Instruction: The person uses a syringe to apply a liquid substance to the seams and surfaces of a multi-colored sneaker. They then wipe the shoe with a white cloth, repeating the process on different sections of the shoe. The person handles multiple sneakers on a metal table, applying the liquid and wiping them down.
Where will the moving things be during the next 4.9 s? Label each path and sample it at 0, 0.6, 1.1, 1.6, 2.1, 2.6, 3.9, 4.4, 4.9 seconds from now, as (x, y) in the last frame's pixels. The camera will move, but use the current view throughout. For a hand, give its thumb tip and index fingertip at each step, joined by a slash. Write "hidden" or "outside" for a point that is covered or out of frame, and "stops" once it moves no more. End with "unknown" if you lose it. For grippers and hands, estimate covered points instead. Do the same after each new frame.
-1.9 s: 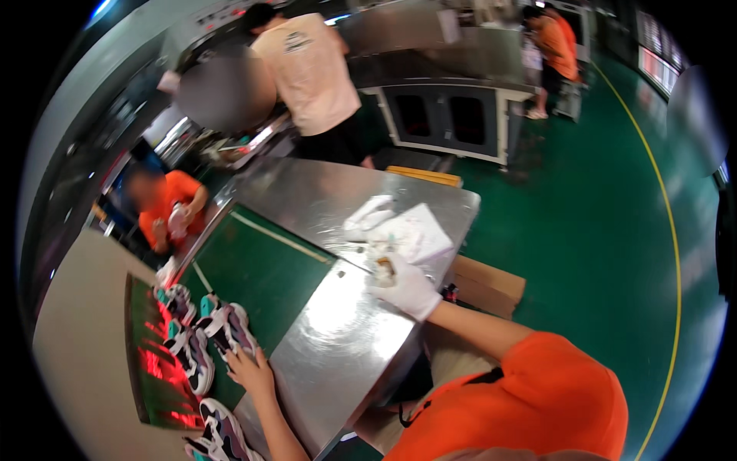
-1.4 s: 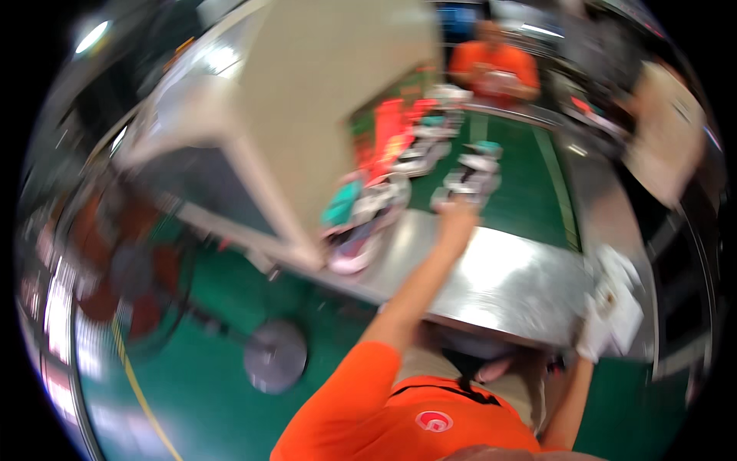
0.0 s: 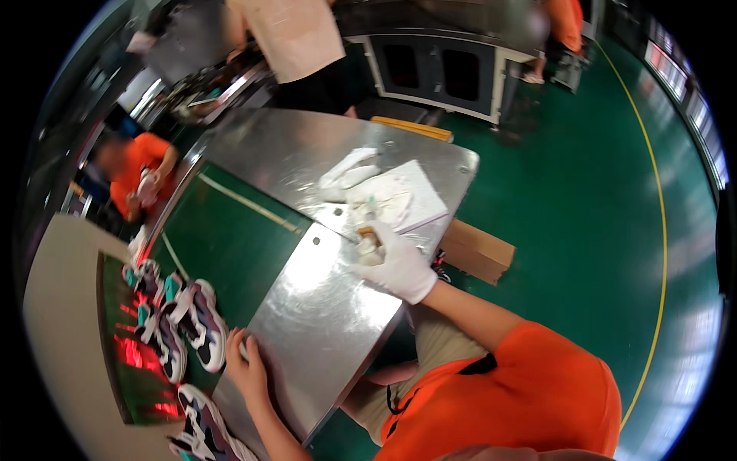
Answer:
multicolored sneaker with teal last: (198, 323) (198, 323) (198, 323) (198, 323) (198, 323) (198, 323) (207, 292) stops
multicolored sneaker with teal last: (207, 431) (207, 431) (207, 431) (207, 431) (218, 433) (220, 440) stops
syringe with orange band: (368, 240) (373, 176) (361, 162) (384, 229) (375, 233) (371, 237) hidden hidden hidden
left hand: (249, 340)/(242, 333) (290, 260)/(287, 248) (343, 195)/(342, 185) (297, 311)/(278, 288) (200, 428)/(179, 433) (203, 369)/(182, 360) (234, 311)/(223, 300) stops
right hand: (354, 268)/(366, 231) (381, 174)/(367, 172) (368, 138)/(360, 152) (392, 268)/(378, 228) (395, 265)/(371, 234) (404, 272)/(371, 241) (256, 291)/(241, 261) (253, 286)/(241, 268) (251, 289)/(239, 269)

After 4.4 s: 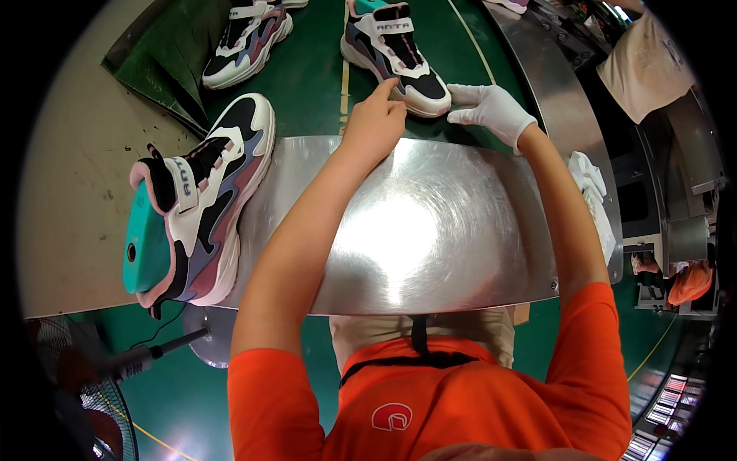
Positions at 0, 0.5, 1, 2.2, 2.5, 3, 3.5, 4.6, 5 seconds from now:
multicolored sneaker with teal last: (394, 58) (392, 57) (386, 54) (387, 127) stops
multicolored sneaker with teal last: (205, 205) (205, 205) (205, 205) (439, 269) (438, 265) (441, 269) (429, 272) (457, 286) (456, 281)
left hand: (404, 105)/(394, 83) (398, 105)/(393, 85) (383, 111)/(388, 80) (448, 336)/(467, 337) (449, 340)/(464, 339) (442, 339)/(459, 343) (436, 344)/(454, 349) (438, 249)/(425, 188) (425, 248)/(423, 181)
right hand: (449, 117)/(446, 89) (434, 112)/(438, 84) (497, 149)/(500, 102) (531, 248)/(510, 233) (482, 231)/(464, 216) (485, 229)/(464, 218) (461, 264)/(459, 253) (455, 268)/(440, 244) (457, 266)/(444, 246)

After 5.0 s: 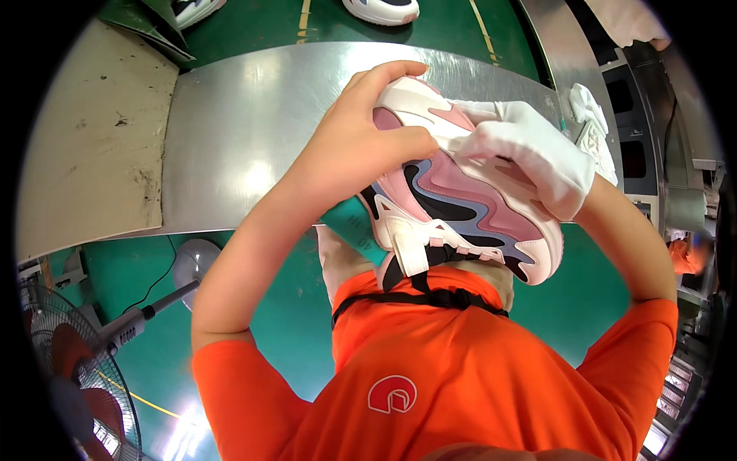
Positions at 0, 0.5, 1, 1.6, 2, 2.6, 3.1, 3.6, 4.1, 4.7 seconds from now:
left hand: (421, 142)/(417, 77) (421, 138)/(421, 80) (419, 128)/(418, 77) (451, 148)/(432, 65) (455, 164)/(462, 103) (457, 162)/(463, 108) (468, 171)/(461, 109) (475, 172)/(463, 107) (511, 206)/(513, 161) (519, 209)/(517, 164)
right hand: (458, 161)/(443, 145) (452, 154)/(437, 145) (441, 140)/(434, 133) (507, 172)/(472, 154) (480, 173)/(456, 165) (499, 169)/(471, 152) (505, 183)/(471, 143) (516, 185)/(481, 150) (536, 214)/(511, 176) (531, 201)/(510, 172)

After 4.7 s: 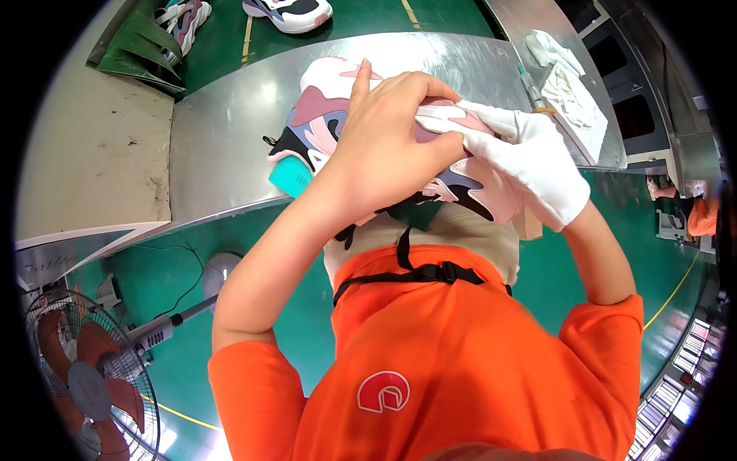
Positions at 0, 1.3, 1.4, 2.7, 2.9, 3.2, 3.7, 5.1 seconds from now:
multicolored sneaker with teal last: (403, 156) (426, 100) (427, 98) (416, 104) (419, 102) (409, 105) (407, 114) (377, 121)
left hand: (454, 143)/(448, 104) (391, 164)/(403, 126) (395, 166)/(403, 121) (399, 174)/(397, 131) (387, 165)/(395, 133) (382, 164)/(394, 143) (373, 184)/(383, 170) (363, 177)/(375, 164)
right hand: (466, 132)/(449, 116) (517, 103)/(503, 83) (516, 103)/(498, 83) (503, 124)/(496, 109) (521, 110)/(506, 93) (509, 139)/(504, 117) (536, 109)/(526, 90) (464, 109)/(477, 97)

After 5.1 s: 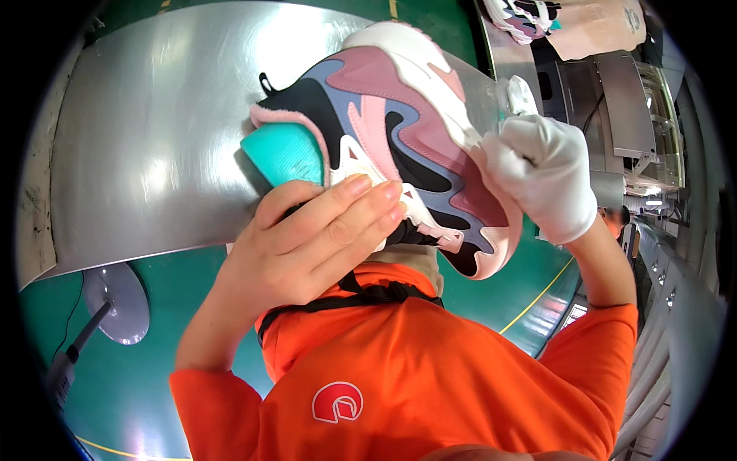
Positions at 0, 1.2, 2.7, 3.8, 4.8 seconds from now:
multicolored sneaker with teal last: (391, 150) (394, 322) (369, 269) (367, 267) (374, 277)
left hand: (355, 217)/(387, 211) (390, 385)/(417, 375) (395, 311)/(418, 296) (403, 308)/(417, 289) (403, 333)/(414, 322)
right hand: (492, 172)/(517, 172) (448, 330)/(434, 292) (453, 276)/(421, 251) (443, 278)/(421, 247) (450, 298)/(428, 263)

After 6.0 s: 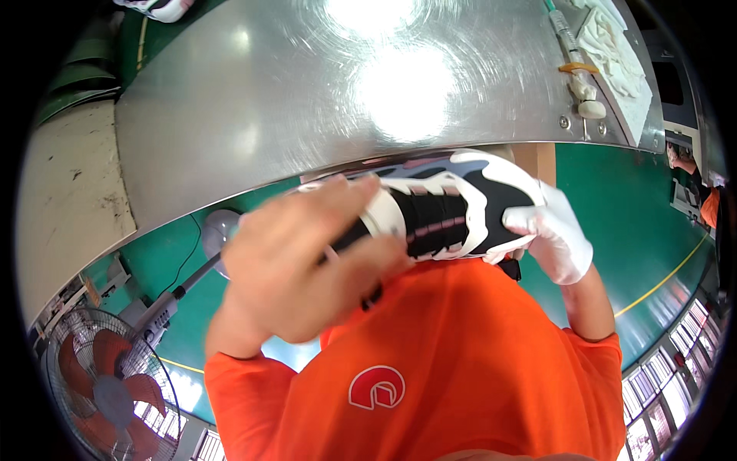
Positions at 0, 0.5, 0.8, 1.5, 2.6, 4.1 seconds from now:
multicolored sneaker with teal last: (415, 210) (420, 260) (377, 123) (347, 89) (353, 95) (330, 26)
left hand: (378, 264)/(374, 241) (391, 365)/(404, 380) (373, 295)/(390, 304) (332, 190)/(361, 173) (308, 37)/(317, 8) (298, 127)/(299, 74)
right hand: (509, 225)/(485, 183) (529, 314)/(529, 211) (527, 213)/(534, 104) (478, 155)/(483, 18) (460, 131)/(468, 5) (558, 106)/(579, 40)

